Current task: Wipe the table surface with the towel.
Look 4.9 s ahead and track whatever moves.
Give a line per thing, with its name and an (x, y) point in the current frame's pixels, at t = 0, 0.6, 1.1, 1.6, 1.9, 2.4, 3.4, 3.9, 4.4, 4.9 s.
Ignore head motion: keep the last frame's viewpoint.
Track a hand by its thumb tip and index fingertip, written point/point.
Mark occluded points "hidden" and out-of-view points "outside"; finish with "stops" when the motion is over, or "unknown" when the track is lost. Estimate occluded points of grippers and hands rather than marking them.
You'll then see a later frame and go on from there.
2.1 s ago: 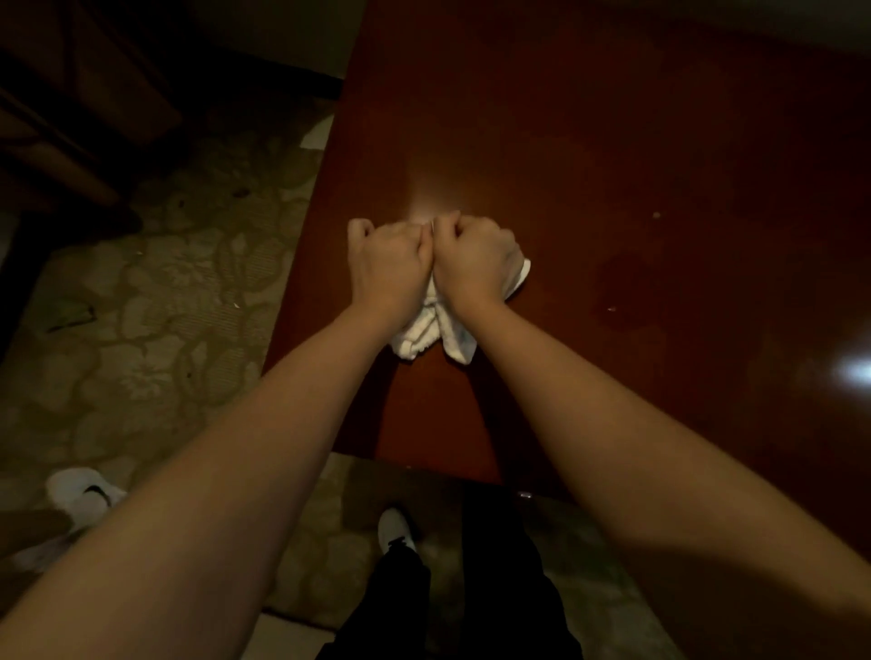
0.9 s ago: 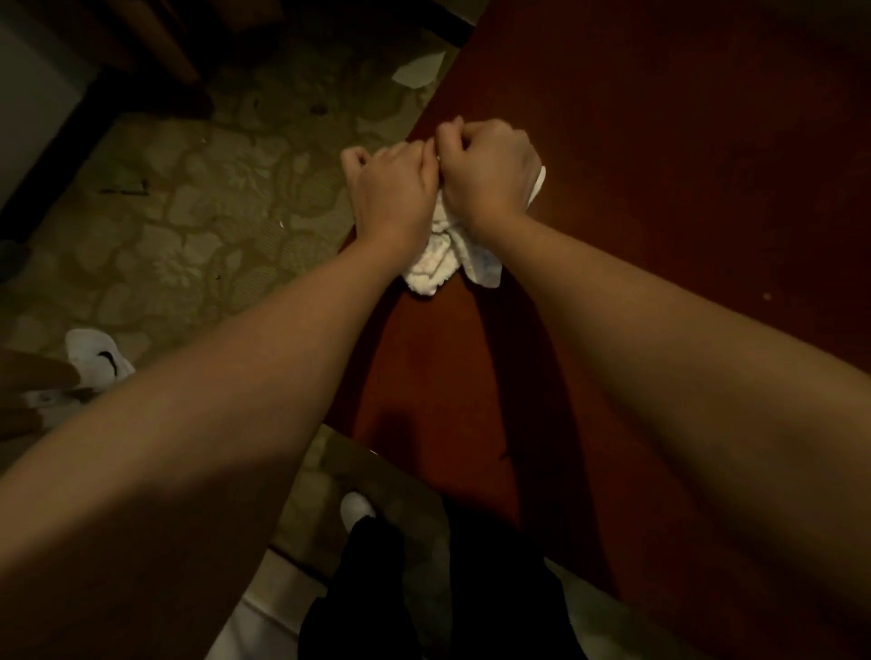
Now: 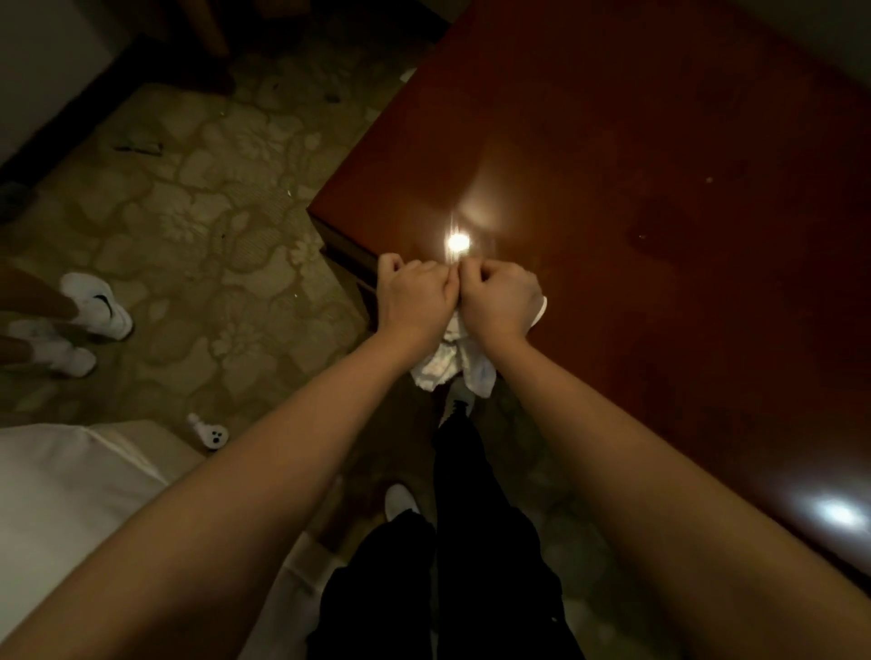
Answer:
white towel: (457, 340) (415, 240) (417, 206) (523, 315) (549, 367) (567, 256) (575, 126) (682, 154) (661, 216) (615, 318)
left hand: (452, 256)/(443, 290) (373, 163)/(377, 197) (368, 133)/(369, 167) (504, 242)/(498, 276) (545, 286)/(532, 320) (540, 178)/(539, 212) (561, 51)/(540, 90) (708, 68)/(668, 114) (681, 148)/(652, 178) (633, 249)/(605, 276)
right hand: (475, 253)/(471, 292) (398, 142)/(410, 183) (386, 116)/(410, 152) (524, 226)/(529, 269) (564, 280)/(566, 325) (570, 158)/(569, 201) (570, 43)/(589, 70) (723, 81)/(724, 110) (703, 160)/(697, 189) (653, 266)/(655, 293)

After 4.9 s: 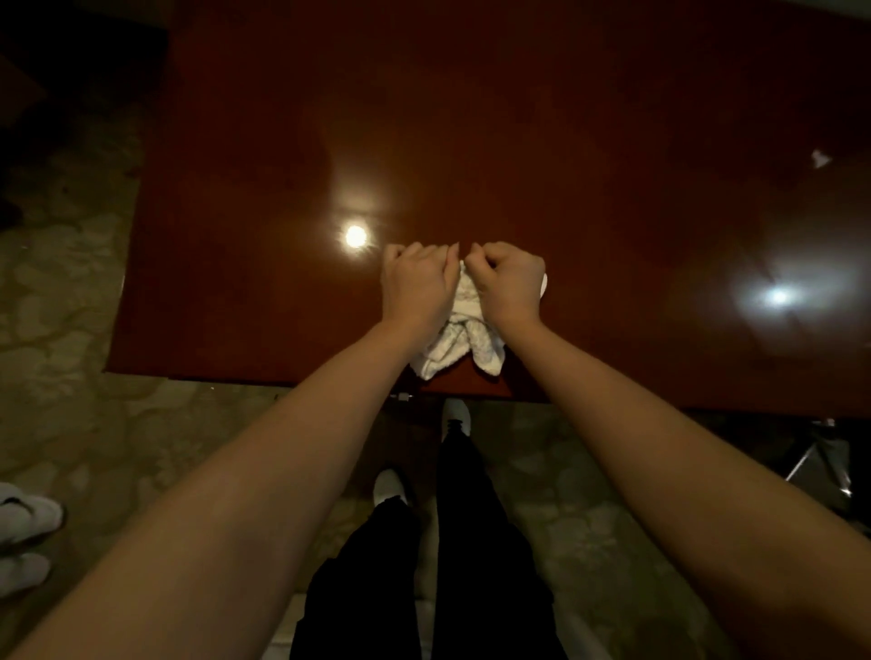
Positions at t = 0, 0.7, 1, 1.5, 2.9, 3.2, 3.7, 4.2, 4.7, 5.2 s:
white towel: (467, 313) (449, 411) (433, 392) (337, 276) (337, 297) (379, 375) (464, 493) (525, 477) (768, 501) outside
left hand: (448, 243)/(442, 274) (437, 340)/(430, 376) (412, 311)/(409, 345) (290, 194)/(302, 234) (288, 227)/(305, 261) (337, 307)/(352, 336) (444, 423)/(448, 461) (477, 355)/(491, 405) (753, 473)/(771, 423) outside
right hand: (475, 248)/(485, 279) (456, 341)/(458, 385) (446, 306)/(449, 355) (342, 187)/(343, 230) (324, 210)/(336, 248) (373, 282)/(380, 322) (473, 413)/(473, 461) (504, 513)/(528, 403) (856, 469)/(767, 445) outside

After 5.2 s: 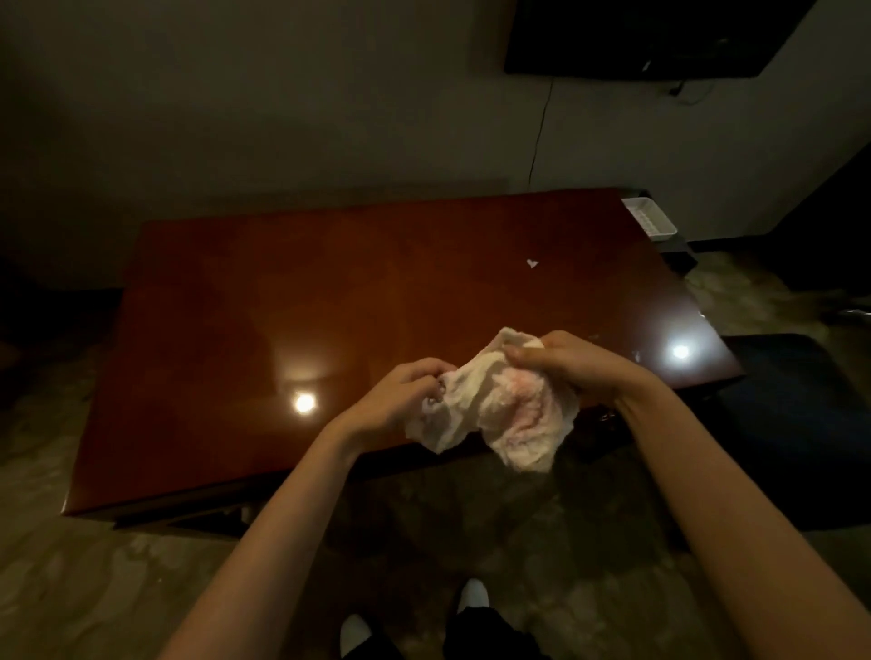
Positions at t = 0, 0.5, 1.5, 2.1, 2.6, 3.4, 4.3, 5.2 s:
white towel: (501, 397) (534, 361) (549, 350) (519, 344) (601, 409) (620, 387) (629, 371) (691, 336)
left hand: (448, 386)/(469, 380) (446, 353)/(448, 345) (530, 318)/(529, 328) (545, 385)/(543, 383) (597, 406)/(590, 349) (644, 369)/(630, 328) (572, 366)/(567, 331) (607, 331)/(589, 307)
right hand: (501, 358)/(502, 383) (567, 289)/(555, 330) (667, 230)/(624, 261) (545, 321)/(511, 328) (617, 386)/(580, 359) (708, 389)/(626, 369) (616, 376)/(632, 348) (678, 351)/(691, 323)

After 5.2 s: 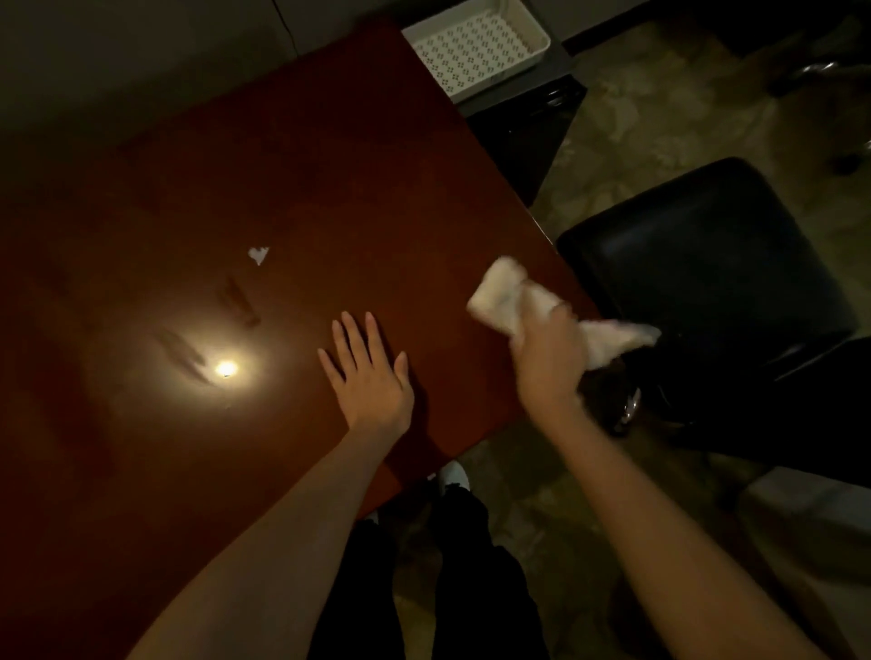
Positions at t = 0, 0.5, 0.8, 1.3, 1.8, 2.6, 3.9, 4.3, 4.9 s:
white towel: (533, 310) (485, 185) (469, 351) (391, 85) (358, 108) (324, 181) (319, 327) (257, 394) outside
left hand: (398, 349)/(362, 313) (364, 284)/(353, 282) (341, 255)/(336, 261) (307, 206)/(309, 210) (299, 201)/(305, 202) (255, 171)/(248, 167) (162, 506)/(151, 486) (42, 631)/(35, 603) outside
right hand: (518, 338)/(531, 286) (480, 196)/(474, 159) (466, 376)/(444, 336) (390, 83)/(384, 66) (356, 130)/(340, 90) (321, 219)/(296, 179) (313, 343)/(305, 298) (240, 414)/(248, 364) outside

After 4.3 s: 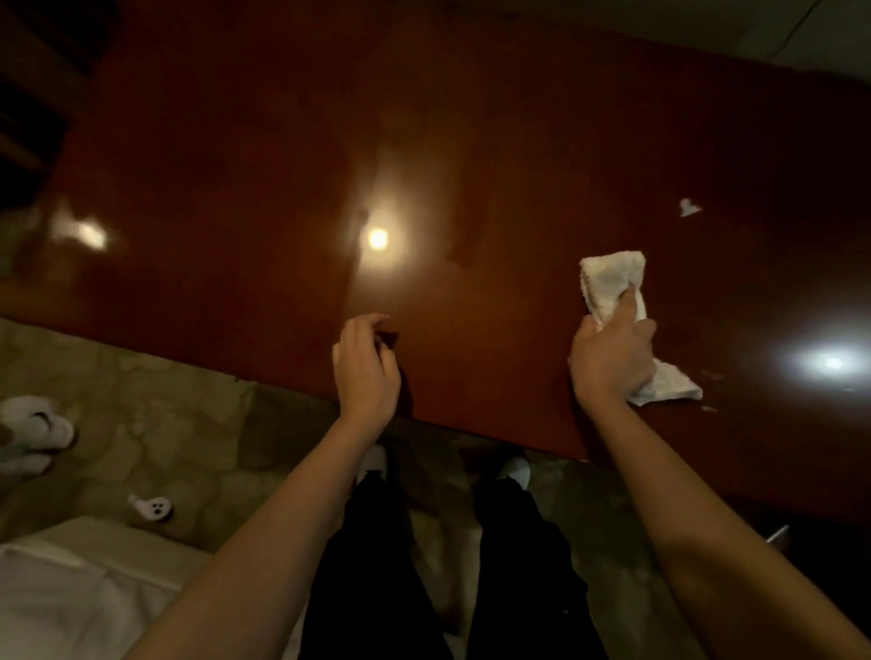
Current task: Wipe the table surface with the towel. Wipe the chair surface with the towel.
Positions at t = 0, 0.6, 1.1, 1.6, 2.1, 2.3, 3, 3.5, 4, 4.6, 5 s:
white towel: (623, 313) (187, 350) (318, 254) (157, 252) (122, 235) (120, 258) (434, 159) (414, 135) (383, 366) outside outside
left hand: (377, 339)/(384, 316) (125, 351)/(117, 328) (133, 305)/(86, 278) (87, 270)/(23, 258) (111, 257)/(32, 247) (98, 261)/(32, 245) (359, 242)/(311, 192) (348, 225)/(317, 195) (344, 374)/(335, 327) (593, 612)/(616, 578) outside
right hand: (596, 315)/(638, 286) (160, 370)/(171, 320) (312, 245)/(330, 223) (129, 217)/(167, 224) (116, 260)/(101, 215) (101, 250)/(96, 247) (435, 156)/(441, 122) (413, 151)/(400, 108) (370, 384)/(359, 340) outside outside

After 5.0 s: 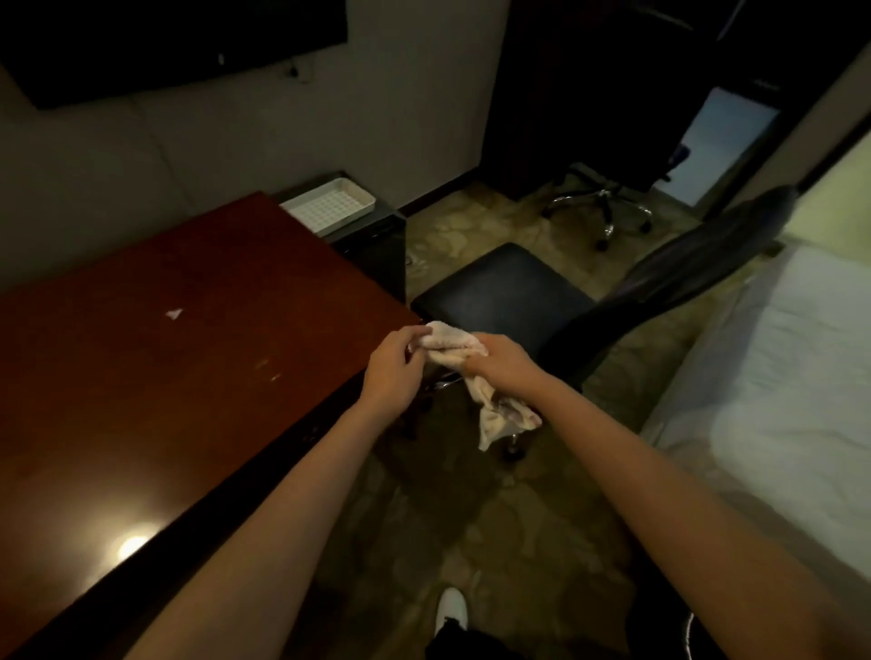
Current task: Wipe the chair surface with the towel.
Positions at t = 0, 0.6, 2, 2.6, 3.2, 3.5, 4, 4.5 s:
white towel: (474, 370) (728, 196) (653, 127) (594, 154) (584, 151) (582, 160) (557, 201) (515, 253)
left hand: (424, 343)/(431, 326) (684, 194)/(691, 161) (636, 167)/(629, 175) (606, 195)/(600, 205) (612, 191)/(603, 197) (610, 194)/(603, 202) (576, 215)/(577, 228) (546, 250)/(549, 253)
right hand: (459, 362)/(449, 351) (729, 185)/(728, 159) (655, 130)/(645, 122) (596, 154)/(584, 157) (589, 150)/(580, 155) (588, 157)/(581, 166) (563, 198)/(556, 211) (515, 251)/(516, 261)

